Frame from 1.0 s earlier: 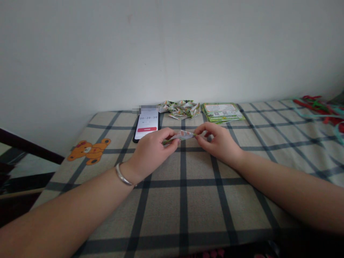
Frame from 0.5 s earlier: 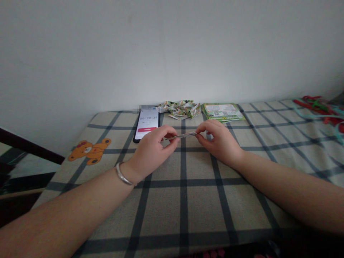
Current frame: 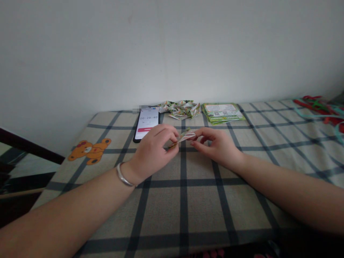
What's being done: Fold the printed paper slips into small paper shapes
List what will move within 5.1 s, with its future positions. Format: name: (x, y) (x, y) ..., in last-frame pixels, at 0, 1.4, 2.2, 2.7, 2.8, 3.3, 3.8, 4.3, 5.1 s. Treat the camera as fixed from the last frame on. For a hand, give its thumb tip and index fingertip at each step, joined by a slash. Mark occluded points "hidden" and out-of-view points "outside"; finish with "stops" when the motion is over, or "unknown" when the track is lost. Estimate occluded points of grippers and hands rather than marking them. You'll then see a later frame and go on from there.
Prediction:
folded green-and-white printed paper slip: (184, 137) (186, 132) (183, 141) (186, 143) (188, 144) (186, 143) (186, 144) (184, 147) (185, 149)
left hand: (176, 141)/(176, 144) (177, 140)/(181, 136) (178, 144)/(180, 143) (183, 145)/(183, 145) (184, 146)/(184, 145) (183, 144)/(184, 146) (184, 146)/(184, 147) (182, 147)/(182, 149) (181, 146)/(181, 149)
right hand: (191, 143)/(189, 141) (195, 138)/(191, 137) (193, 143)/(190, 142) (195, 137)/(190, 144) (194, 138)/(191, 144) (190, 145)/(189, 146) (191, 145)/(191, 147) (190, 149)/(189, 150) (190, 151)/(188, 150)

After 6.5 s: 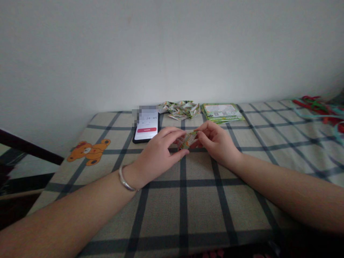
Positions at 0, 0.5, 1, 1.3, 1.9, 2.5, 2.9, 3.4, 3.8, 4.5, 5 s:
folded green-and-white printed paper slip: (187, 140) (186, 138) (186, 139) (185, 140) (186, 144) (186, 147) (187, 149) (185, 150) stops
left hand: (185, 150)/(187, 133) (185, 149)/(185, 131) (187, 150)/(184, 129) (187, 149)/(183, 130) (185, 148)/(186, 133) (181, 150)/(189, 137) (181, 149)/(189, 141) (181, 151)/(183, 144) (179, 151)/(181, 145) (174, 149)/(179, 147) (175, 150)/(179, 151)
right hand: (193, 133)/(197, 134) (187, 144)/(189, 132) (188, 143)/(185, 130) (188, 145)/(183, 131) (192, 143)/(181, 134) (195, 144)/(186, 138) (194, 147)/(185, 142) (194, 148)/(185, 144) (193, 148)/(184, 143) (194, 152)/(183, 149) (193, 153)/(185, 148)

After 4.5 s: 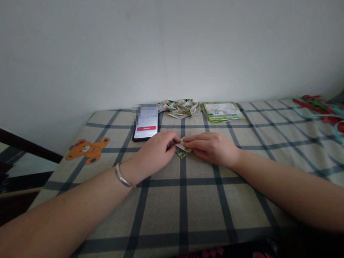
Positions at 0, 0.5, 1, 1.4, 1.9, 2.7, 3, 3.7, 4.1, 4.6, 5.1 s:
left hand: (174, 147)/(179, 145) (175, 148)/(179, 148) (175, 148)/(178, 149) (173, 148)/(176, 149) (173, 149)/(177, 150) (174, 153)/(181, 149) (179, 155)/(183, 149) (175, 154)/(186, 149) (176, 154)/(182, 149) (179, 151)/(176, 150) (180, 151)/(176, 151)
right hand: (194, 150)/(183, 146) (193, 151)/(185, 146) (193, 154)/(185, 153) (194, 155)/(185, 155) (194, 155)/(184, 156) (197, 158)/(184, 153) (196, 157)/(186, 153) (200, 158)/(191, 156) (200, 154)/(195, 153) (194, 153)/(187, 147) (192, 155)/(188, 152)

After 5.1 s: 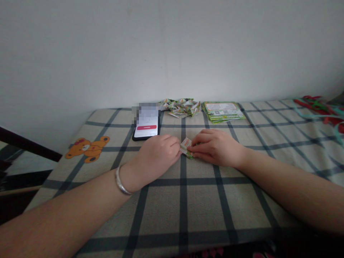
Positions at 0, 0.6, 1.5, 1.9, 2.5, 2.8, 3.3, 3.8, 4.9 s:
left hand: (181, 151)/(177, 151) (178, 150)/(177, 150) (177, 148)/(175, 150) (178, 149)/(176, 150) (181, 150)/(178, 150) (181, 151)/(178, 150) (181, 151)/(178, 151) (181, 151)/(178, 153) (181, 150)/(183, 146)
right hand: (193, 155)/(189, 152) (193, 154)/(190, 153) (196, 148)/(198, 150) (196, 147)/(196, 150) (191, 152)/(191, 150) (190, 149)/(191, 151) (190, 150)/(192, 150) (191, 149)/(191, 151) (195, 146)/(193, 147)

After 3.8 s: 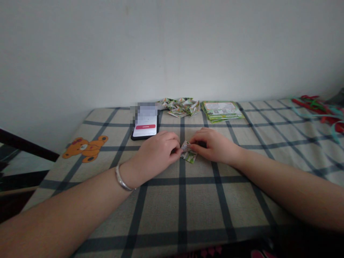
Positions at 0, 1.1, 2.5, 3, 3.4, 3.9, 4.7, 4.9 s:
left hand: (180, 150)/(177, 152) (180, 149)/(181, 145) (181, 153)/(183, 152) (178, 157)/(187, 151) (176, 161)/(187, 155) (180, 159)/(181, 159) (181, 150)/(188, 142) (181, 151)/(186, 145)
right hand: (190, 148)/(190, 150) (193, 145)/(192, 146) (196, 155)/(191, 154) (205, 151)/(196, 154) (207, 149)/(198, 152) (211, 145)/(202, 152) (204, 149)/(196, 153) (201, 150)/(195, 152)

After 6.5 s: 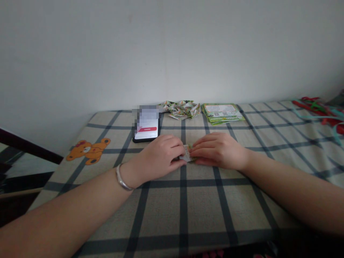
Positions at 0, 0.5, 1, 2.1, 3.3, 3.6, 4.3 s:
left hand: (185, 163)/(183, 157) (182, 159)/(180, 160) (180, 153)/(176, 157) (181, 150)/(174, 154) (182, 153)/(184, 154) (181, 156)/(184, 156) (179, 159)/(182, 158)
right hand: (197, 162)/(192, 158) (199, 156)/(193, 152) (198, 151)/(197, 153) (193, 148)/(201, 150) (196, 157)/(188, 158) (196, 158)/(191, 158) (204, 156)/(197, 158)

